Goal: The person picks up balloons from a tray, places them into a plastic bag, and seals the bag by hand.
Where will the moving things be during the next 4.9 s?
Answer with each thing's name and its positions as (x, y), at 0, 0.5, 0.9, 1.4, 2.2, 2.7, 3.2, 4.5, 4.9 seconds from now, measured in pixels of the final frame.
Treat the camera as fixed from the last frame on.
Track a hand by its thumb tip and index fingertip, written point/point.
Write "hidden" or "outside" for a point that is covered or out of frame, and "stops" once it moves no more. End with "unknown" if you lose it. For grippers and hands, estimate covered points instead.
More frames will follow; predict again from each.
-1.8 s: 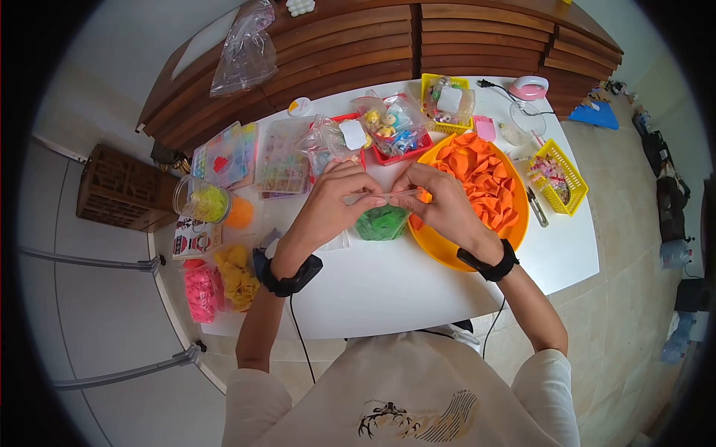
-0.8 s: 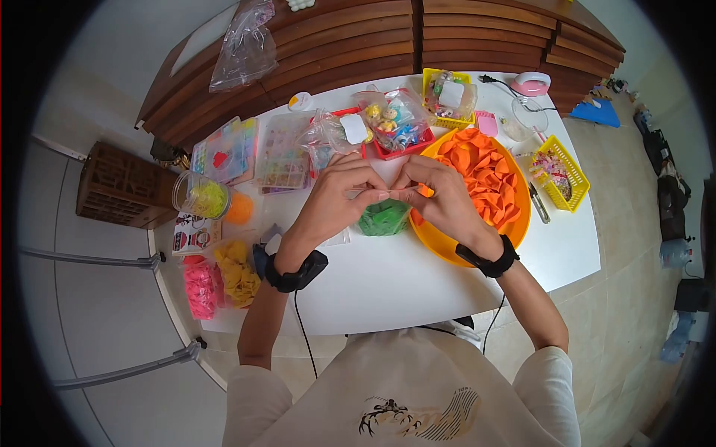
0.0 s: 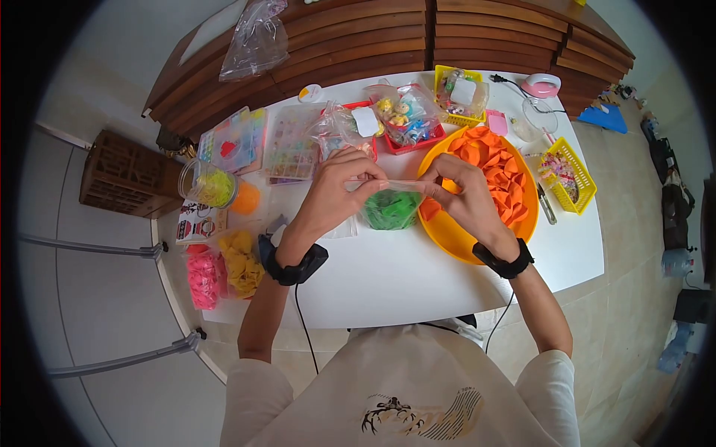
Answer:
left hand: (383, 186)/(378, 180) (367, 182)/(362, 179) (369, 183)/(364, 178) (393, 187)/(387, 179) (375, 181)/(372, 174) (374, 180)/(367, 174) (384, 184)/(384, 175) stops
right hand: (423, 188)/(428, 184) (418, 187)/(424, 182) (421, 184)/(429, 182) (419, 185)/(424, 181) (408, 180)/(413, 173) (400, 183)/(409, 177) (399, 184)/(407, 177) (399, 185)/(403, 176) (405, 186)/(407, 182)

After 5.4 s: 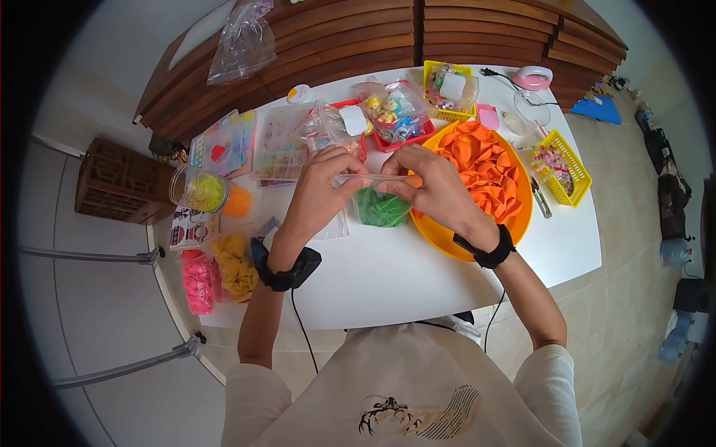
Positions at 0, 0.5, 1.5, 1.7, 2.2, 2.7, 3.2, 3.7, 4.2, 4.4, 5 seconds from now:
left hand: (365, 184)/(358, 175) (369, 183)/(362, 176) (366, 183)/(363, 179) (366, 182)/(363, 176) (359, 176)/(358, 171) (369, 182)/(365, 176) (362, 184)/(362, 178) (372, 185)/(372, 179) (382, 182)/(381, 180) (383, 182)/(381, 175) (392, 181)/(390, 176)
right hand: (387, 185)/(393, 178) (387, 183)/(397, 179) (384, 185)/(396, 177) (388, 183)/(399, 178) (390, 178)/(405, 174) (390, 178)/(405, 174) (402, 183)/(408, 178) (404, 185)/(411, 180) (407, 181)/(413, 175) (415, 177)/(423, 172) (408, 182)/(421, 176)

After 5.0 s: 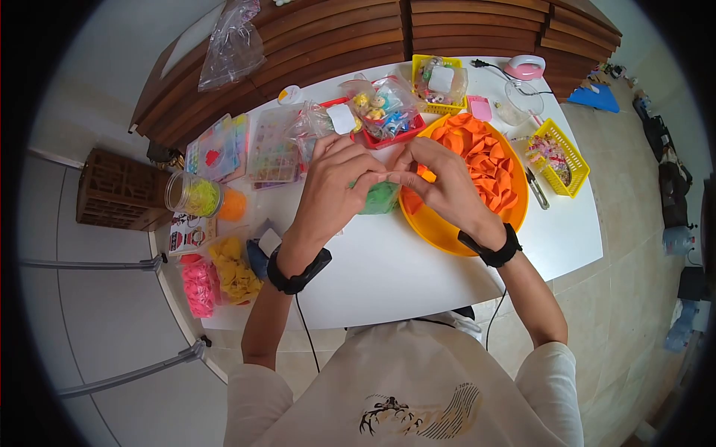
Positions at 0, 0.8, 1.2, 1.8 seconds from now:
left hand: (379, 178)/(376, 173) (360, 173)/(354, 169) (352, 171)/(346, 167) (344, 169)/(338, 166)
right hand: (394, 178)/(407, 172) (400, 173)/(410, 169) (404, 173)/(414, 170) (404, 167)/(413, 166)

